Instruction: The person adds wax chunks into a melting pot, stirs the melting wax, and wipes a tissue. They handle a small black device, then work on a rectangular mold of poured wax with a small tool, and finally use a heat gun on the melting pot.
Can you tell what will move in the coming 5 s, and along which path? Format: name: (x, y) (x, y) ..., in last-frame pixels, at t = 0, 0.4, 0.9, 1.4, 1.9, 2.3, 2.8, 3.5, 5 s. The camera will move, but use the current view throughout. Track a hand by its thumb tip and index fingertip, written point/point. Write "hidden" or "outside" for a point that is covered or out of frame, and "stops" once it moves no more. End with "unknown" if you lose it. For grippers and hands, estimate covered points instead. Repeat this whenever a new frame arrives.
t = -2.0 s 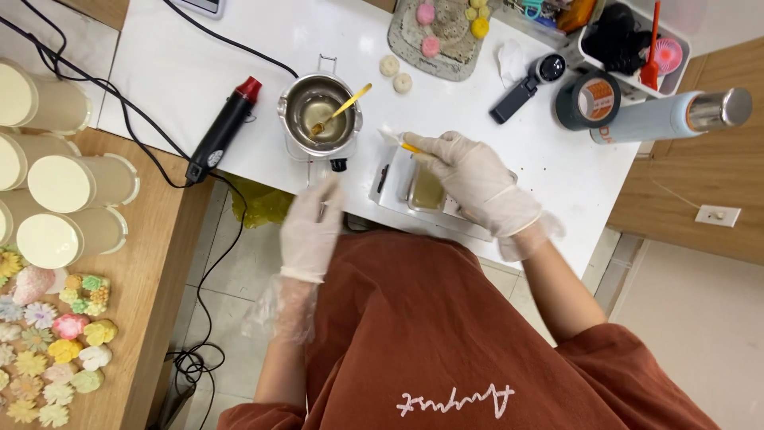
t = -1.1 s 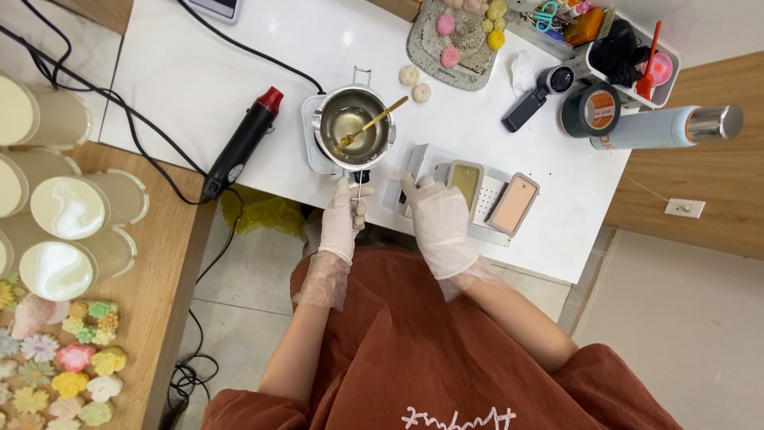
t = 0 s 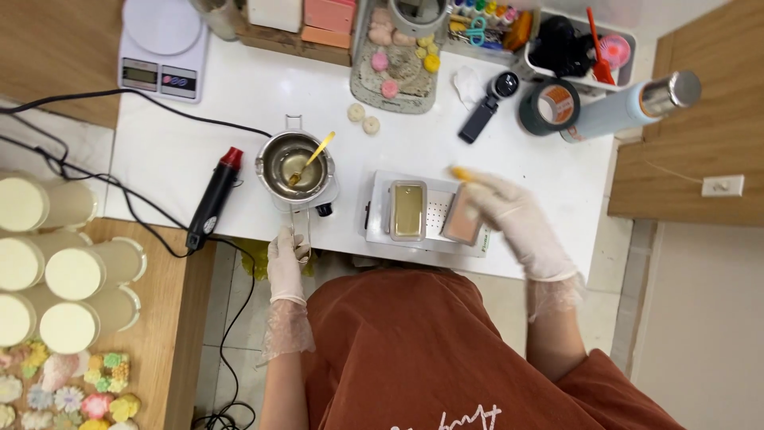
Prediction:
yellow-handled craft tool: (461, 174) (530, 185) (479, 144) (335, 111) (313, 121) (319, 108) (308, 115) (310, 112) (324, 170)
left hand: (283, 230)/(291, 232) (268, 249)/(268, 251) (277, 277)/(268, 278) (258, 347)/(251, 349) (237, 328)/(232, 330) (247, 276)/(244, 276) (256, 278)/(251, 277) (255, 276)/(251, 275) (304, 242)/(299, 240)
right hand: (474, 188)/(458, 178) (528, 188)/(536, 187) (480, 152)/(482, 141) (338, 119)/(333, 111) (315, 125)/(313, 119) (327, 110)/(321, 118) (312, 120)/(310, 115) (310, 117)/(309, 112) (336, 177)/(320, 166)

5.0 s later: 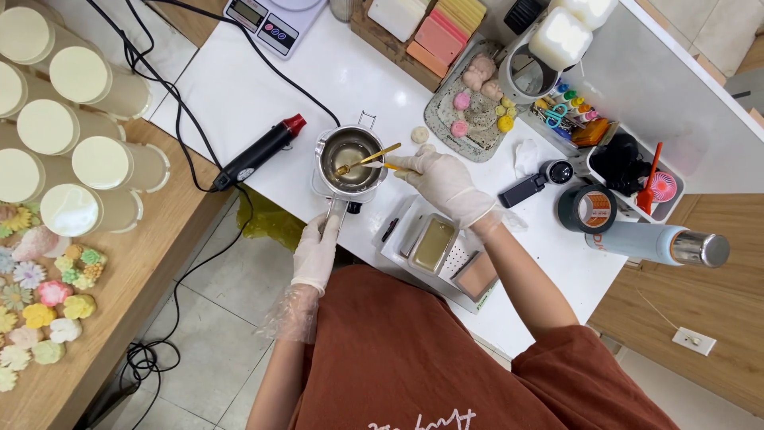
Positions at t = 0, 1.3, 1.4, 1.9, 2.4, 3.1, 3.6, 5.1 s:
yellow-handled craft tool: (393, 166) (518, 203) (569, 225) (526, 252) stops
black heat gun with red nozzle: (259, 152) (259, 152) (259, 152) (259, 152) (259, 152) (259, 152) (259, 152) (277, 160)
left hand: (335, 219)/(327, 215) (335, 213)/(347, 221) (337, 210)/(346, 218) (336, 229)/(310, 221) (426, 238)/(413, 222) (437, 231)/(422, 214) (429, 235)/(415, 210) (238, 136)/(223, 124)
right hand: (399, 178)/(388, 161) (508, 215)/(514, 199) (560, 235)/(566, 229) (524, 256)/(527, 258) (544, 265)/(546, 265) (558, 271)/(557, 268) (550, 256)/(544, 245) (199, 194)/(277, 141)

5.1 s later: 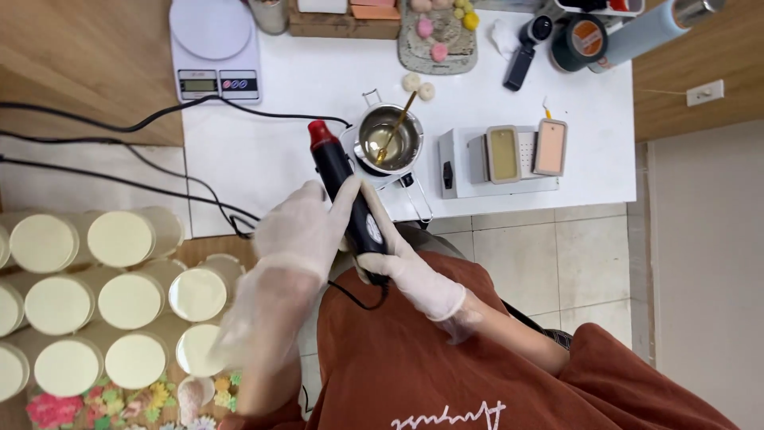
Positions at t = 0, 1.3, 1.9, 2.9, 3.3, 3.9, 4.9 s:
black heat gun with red nozzle: (349, 201) (447, 222) (444, 220) (424, 229) (409, 228) stops
steel melting pot with wire handle: (388, 139) (379, 139) (372, 144) (379, 139) stops
left hand: (350, 199)/(318, 202) (413, 204)/(397, 210) (387, 204)/(398, 213) (365, 191)/(364, 202) (365, 192)/(366, 203) (362, 195)/(366, 201) (359, 196)/(364, 202)
right hand: (362, 264)/(368, 181) (477, 244)/(459, 199) (488, 233)/(462, 194) (450, 221)/(436, 200) (428, 220)/(422, 203) (426, 217)/(425, 202) (424, 213)/(420, 199)

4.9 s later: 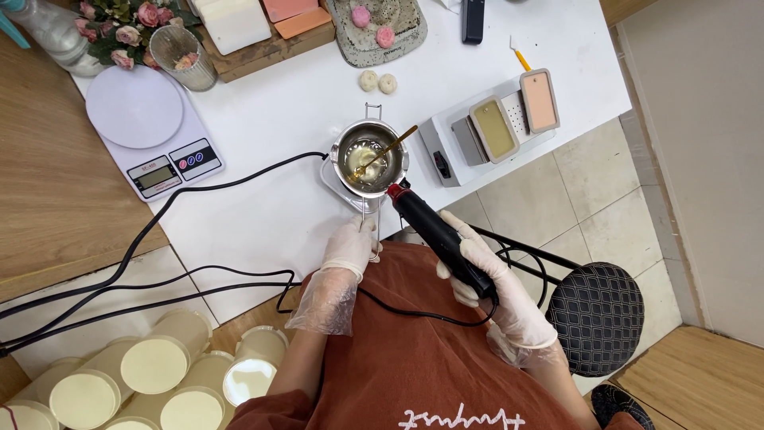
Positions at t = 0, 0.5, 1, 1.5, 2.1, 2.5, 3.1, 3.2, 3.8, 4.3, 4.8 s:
black heat gun with red nozzle: (441, 239) (444, 235) (441, 240) (445, 235) (439, 238) (439, 237) (443, 232) (440, 236) (443, 235) (441, 238) (422, 247)
right hand: (466, 239)/(445, 214) (468, 238)/(446, 212) (466, 238)/(445, 214) (468, 237)/(446, 213) (468, 237)/(443, 212) (467, 234)/(443, 210) (469, 231)/(447, 207) (467, 234)/(445, 209) (468, 233)/(446, 211) (465, 237)/(446, 212) (445, 247)/(424, 221)

